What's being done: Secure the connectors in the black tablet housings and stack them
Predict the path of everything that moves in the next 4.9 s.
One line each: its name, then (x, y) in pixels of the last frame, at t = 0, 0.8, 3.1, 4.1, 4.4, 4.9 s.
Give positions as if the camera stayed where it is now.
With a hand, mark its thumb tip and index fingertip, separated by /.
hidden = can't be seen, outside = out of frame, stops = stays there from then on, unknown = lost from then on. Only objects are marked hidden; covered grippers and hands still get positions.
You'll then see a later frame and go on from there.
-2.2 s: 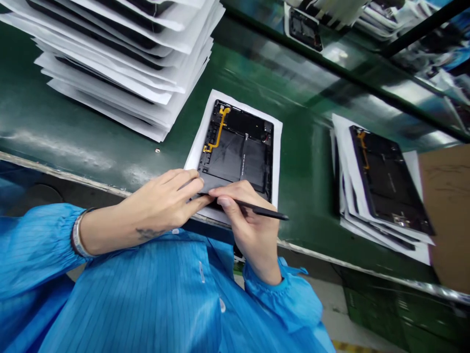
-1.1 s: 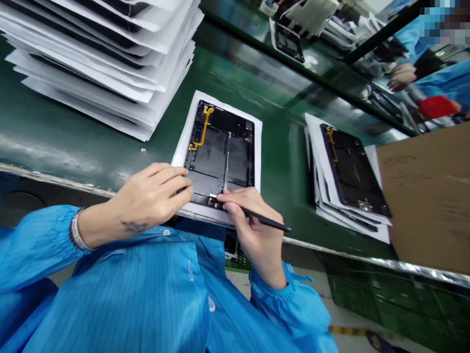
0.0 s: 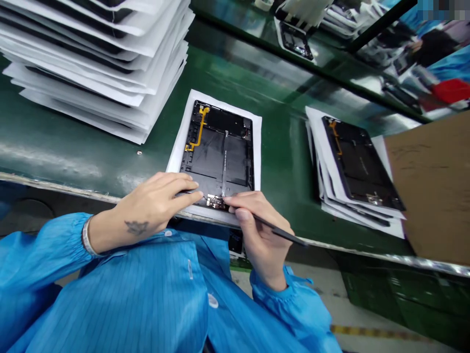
black tablet housing on white sheet: (218, 157) (202, 141) outside stops
black pry stick: (270, 227) (324, 253) (281, 242) (278, 257) (274, 253) (284, 166)
left hand: (177, 196)/(203, 193) (238, 102)/(216, 120) unknown
right hand: (236, 205)/(224, 203) (270, 212)/(259, 211) (247, 218)/(236, 209) (248, 234)/(237, 224) (250, 233)/(233, 219) (291, 163)/(285, 153)

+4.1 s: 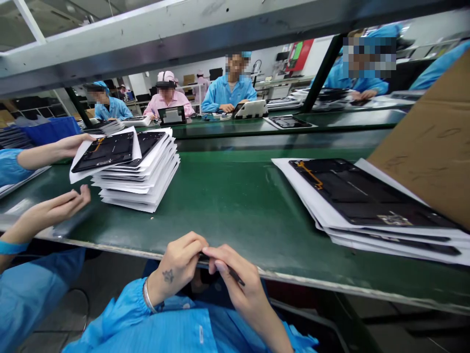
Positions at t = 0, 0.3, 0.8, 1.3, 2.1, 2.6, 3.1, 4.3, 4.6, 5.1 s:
black tablet housing on white sheet: (363, 193) (363, 193) (363, 193) (363, 193) (363, 193) (363, 193) (363, 193) (363, 193) (363, 193) (341, 190)
black pry stick: (228, 269) (227, 267) (254, 209) (251, 208) (248, 207) (248, 207) (248, 207) (270, 192) (287, 185) hidden
left hand: (199, 246)/(210, 253) (199, 247)/(210, 254) (122, 212)/(132, 212) (103, 179)/(106, 180) (134, 220)/(125, 199) (117, 171)/(126, 191) (200, 246)/(207, 244) (218, 263)/(229, 262) (217, 263)/(228, 261) (215, 268)/(225, 259)
right hand: (216, 261)/(201, 250) (218, 260)/(202, 248) (261, 206)/(256, 200) (159, 184)/(164, 179) (171, 183)/(175, 182) (184, 200)/(182, 191) (178, 205)/(171, 200) (271, 201)/(268, 200) (283, 194)/(280, 199) (388, 225)/(363, 223)

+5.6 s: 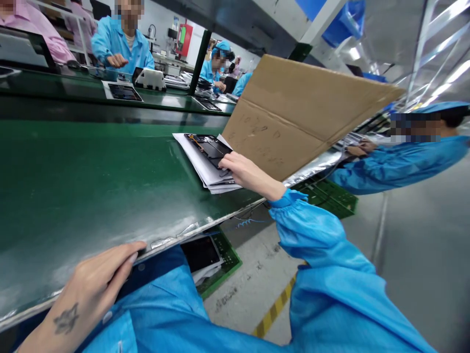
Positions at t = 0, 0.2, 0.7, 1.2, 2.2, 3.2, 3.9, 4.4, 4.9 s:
black tablet housing on white sheet: (211, 150) (209, 157) (209, 154) (205, 134) (105, 201) (101, 208) (100, 208) (102, 205) (102, 204)
black pry stick: hidden hidden hidden hidden (172, 231) (97, 287) (110, 295) (99, 308) (117, 312)
left hand: (132, 264)/(142, 246) (134, 262)/(143, 247) (134, 259)/(144, 246) (168, 183)/(169, 189) (80, 200)/(77, 189) (51, 280)/(65, 279) (39, 262)/(50, 261) (55, 263)/(50, 273) (60, 245)/(51, 256)
right hand: (227, 171)/(217, 176) (220, 177)/(212, 180) (214, 178)/(213, 180) (212, 154)/(213, 154) (148, 230)/(141, 233) (82, 284)/(51, 288) (87, 287)/(70, 285) (74, 299)/(65, 286) (89, 312)/(82, 300)

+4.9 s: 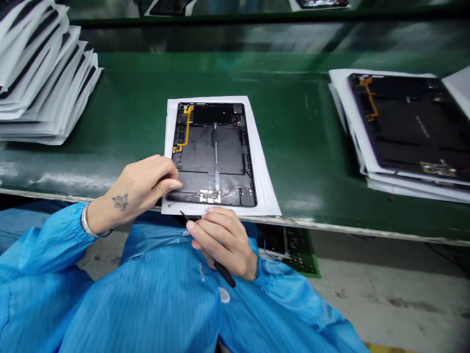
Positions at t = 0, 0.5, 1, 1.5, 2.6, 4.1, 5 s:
black pry stick: (211, 255) (215, 260) (289, 148) (307, 105) hidden hidden (143, 108)
left hand: (182, 180)/(171, 185) (152, 171)/(147, 177) (158, 165)/(157, 171) (155, 166)/(173, 164) outside (70, 130)/(80, 122) unknown
right hand: (191, 240)/(187, 228) (195, 244)/(191, 230) (275, 154)/(259, 149) (278, 101)/(272, 107) unknown

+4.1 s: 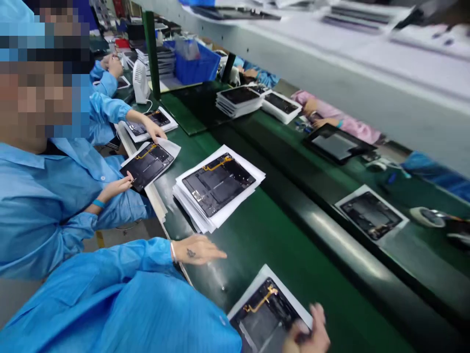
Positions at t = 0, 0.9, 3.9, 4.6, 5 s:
black pry stick: hidden (247, 224) outside outside outside
small blue plastic bin: hidden outside hidden (254, 246) (254, 246)
left hand: (217, 260)/(222, 256) outside unknown

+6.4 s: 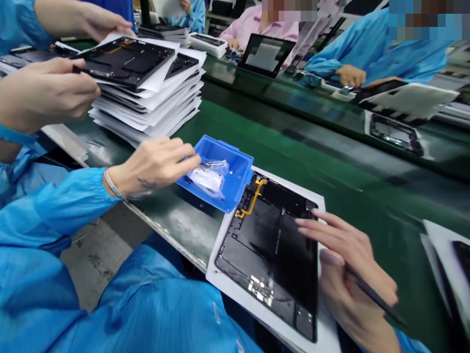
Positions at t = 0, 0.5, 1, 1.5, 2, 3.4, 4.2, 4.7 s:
black pry stick: (363, 286) (263, 169) (265, 172) (265, 177) (261, 179) (221, 196) (216, 194) (214, 199)
small clear plastic bag: (209, 177) (211, 179) (226, 171) (231, 174) (224, 174) (223, 170) (227, 169) (226, 167)
left hand: (193, 164)/(196, 163) (202, 170)/(193, 172) (217, 150)/(218, 153) (219, 164)/(227, 174) (209, 163)/(220, 167) (215, 164)/(212, 168) (222, 167)/(219, 170) (218, 169)/(224, 165)
right hand: (323, 249)/(298, 230) (247, 164)/(231, 163) (236, 167)/(232, 170) (242, 172)/(242, 173) (239, 180)/(238, 171) (226, 189)/(217, 183) (224, 191)/(224, 197) (224, 191)/(224, 197)

